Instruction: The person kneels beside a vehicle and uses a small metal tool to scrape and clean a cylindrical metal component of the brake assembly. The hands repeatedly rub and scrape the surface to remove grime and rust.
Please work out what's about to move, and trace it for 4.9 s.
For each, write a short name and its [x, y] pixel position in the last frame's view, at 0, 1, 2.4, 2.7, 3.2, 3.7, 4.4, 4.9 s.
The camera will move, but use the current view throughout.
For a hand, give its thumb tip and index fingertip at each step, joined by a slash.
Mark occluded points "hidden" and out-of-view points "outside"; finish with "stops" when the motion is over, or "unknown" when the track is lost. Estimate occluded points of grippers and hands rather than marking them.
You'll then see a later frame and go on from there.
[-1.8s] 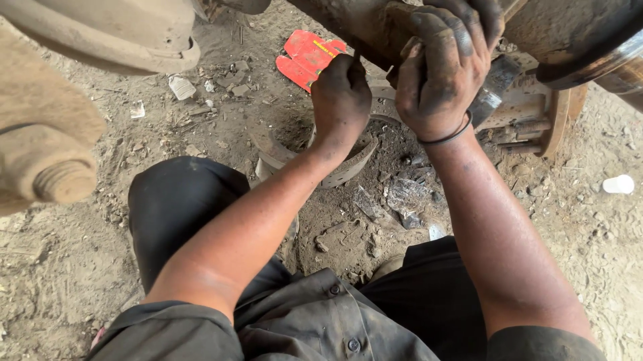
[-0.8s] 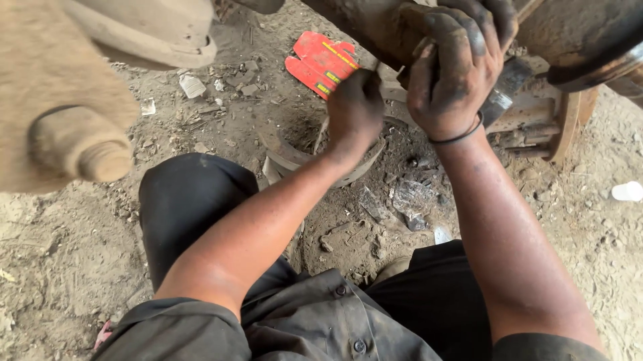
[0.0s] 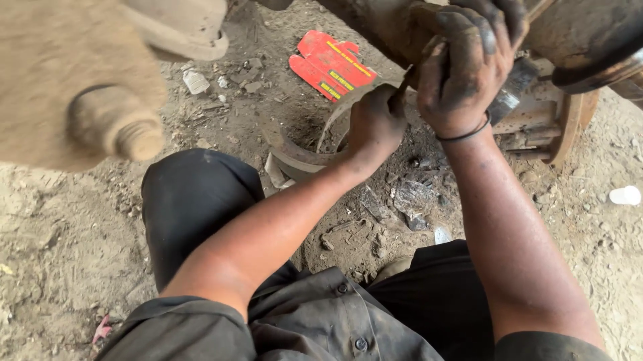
thin flat metal scraper: [401, 90] [402, 81] [383, 72] [390, 85] [401, 80] [305, 32] [299, 6] [309, 19]
left hand: [394, 96]/[394, 103] [401, 83]/[401, 101] [374, 63]/[384, 59] [388, 73]/[400, 68] [392, 78]/[402, 76] [305, 31]/[311, 36] [299, 8]/[306, 12] [308, 19]/[312, 27]
right hand: [441, 42]/[440, 16] [446, 54]/[443, 19] [435, 54]/[434, 26] [437, 50]/[435, 23] [435, 49]/[436, 24] [437, 54]/[435, 24] [438, 58]/[441, 27] [439, 62]/[439, 28]

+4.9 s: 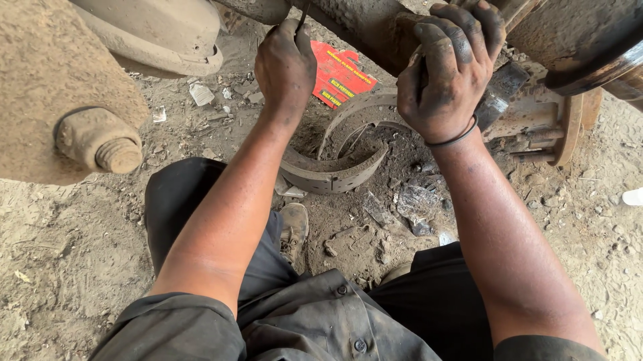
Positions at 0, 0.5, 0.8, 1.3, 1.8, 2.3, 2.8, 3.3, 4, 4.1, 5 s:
thin flat metal scraper: [300, 26] [293, 20] [284, 20] [283, 22] [302, 25] [300, 30] [328, 54] [355, 77] [372, 75] [351, 52] [349, 65]
left hand: [299, 26]/[304, 34] [297, 23]/[301, 27] [289, 15]/[290, 16] [295, 19]/[299, 18] [306, 20]/[311, 38] [303, 26]/[305, 45] [290, 14]/[300, 27] [348, 55]/[356, 67] [366, 48]/[369, 68] [343, 35]/[354, 48] [355, 52]/[356, 67]

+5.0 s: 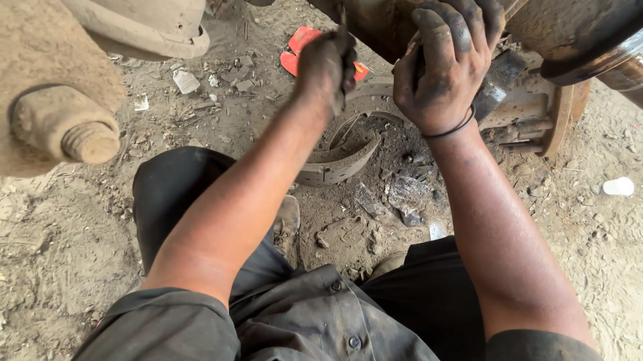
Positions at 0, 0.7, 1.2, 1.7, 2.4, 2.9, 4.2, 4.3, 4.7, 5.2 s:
thin flat metal scraper: [344, 50] [359, 63] [362, 68] [338, 55] [321, 38] [330, 43] [330, 43] [322, 49] [306, 28] [315, 37]
left hand: [349, 36]/[351, 53] [353, 43]/[359, 60] [359, 54]/[364, 72] [330, 33]/[343, 41] [323, 5]/[330, 37] [314, 3]/[324, 36] [319, 13]/[323, 37] [318, 13]/[322, 36] [315, 17]/[318, 29] outside/[312, 26]

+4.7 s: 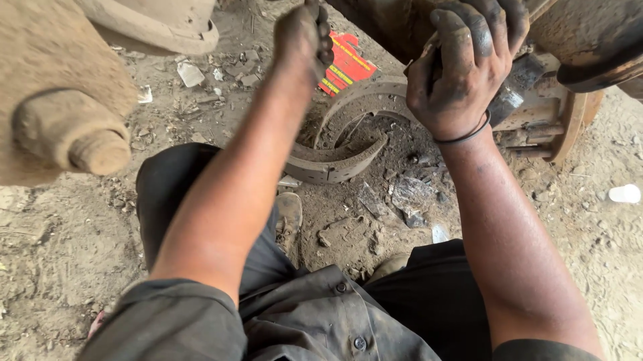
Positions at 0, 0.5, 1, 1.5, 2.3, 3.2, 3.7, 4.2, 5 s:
thin flat metal scraper: [318, 26] [326, 35] [330, 35] [311, 24] [331, 13] [312, 18] [284, 37] [279, 52] [345, 72]
left hand: [327, 14]/[330, 27] outside/[324, 24] outside/[337, 23] outside/[315, 15] outside/[326, 6] [309, 8]/[321, 22] [287, 30]/[287, 40] [279, 59]/[279, 62] [338, 62]/[339, 60]
right hand: [446, 52]/[437, 12] [444, 55]/[438, 15] [443, 51]/[439, 15] [445, 53]/[439, 20] [440, 50]/[437, 14] [442, 55]/[437, 17] [443, 57]/[438, 21] [443, 60]/[437, 18] [344, 93]/[357, 87]

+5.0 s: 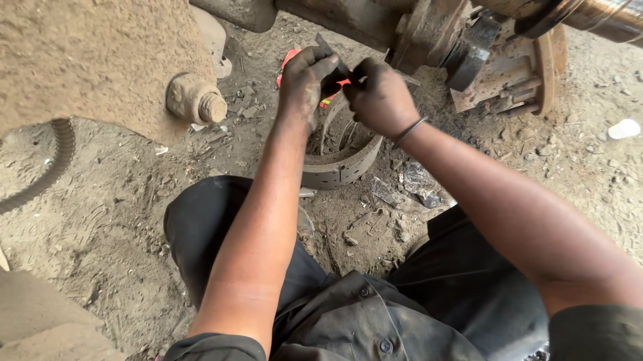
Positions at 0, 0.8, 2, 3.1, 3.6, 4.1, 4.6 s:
thin flat metal scraper: [342, 66] [357, 63] [342, 42] [341, 48] [359, 70] [357, 73] [355, 59]
left hand: [334, 60]/[334, 59] [340, 31]/[342, 40] [321, 9]/[325, 20] [326, 12]/[331, 23] [347, 34]/[346, 35] [348, 37]/[346, 40] [348, 38]/[343, 32]
right hand: [345, 83]/[354, 76] [361, 70]/[359, 80] [344, 38]/[345, 55] [343, 55]/[349, 70] [366, 88]/[363, 94] [364, 98]/[376, 91] [360, 90]/[369, 85]

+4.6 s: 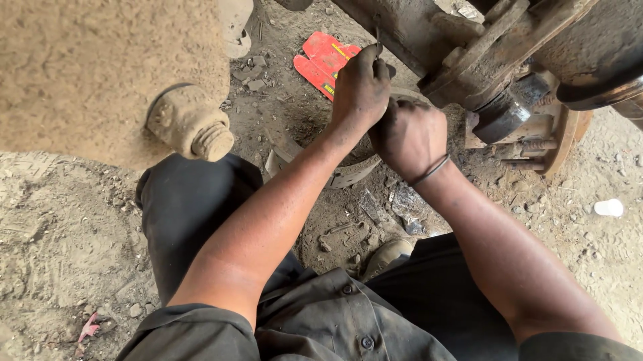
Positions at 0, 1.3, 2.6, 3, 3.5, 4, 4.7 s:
thin flat metal scraper: [380, 80] [359, 51] [365, 63] [360, 55] [355, 48] [355, 60] [355, 53]
left hand: [379, 55]/[375, 46] [371, 37]/[360, 18] [367, 48]/[367, 38] [356, 38]/[359, 36] [354, 24]/[355, 26] [352, 29]/[356, 32] [349, 20]/[354, 21]
right hand: [375, 117]/[387, 114] [372, 78]/[378, 77] [363, 99]/[371, 96] [362, 97]/[372, 98] [363, 87]/[372, 88] [361, 95]/[364, 95] [352, 87]/[366, 89]

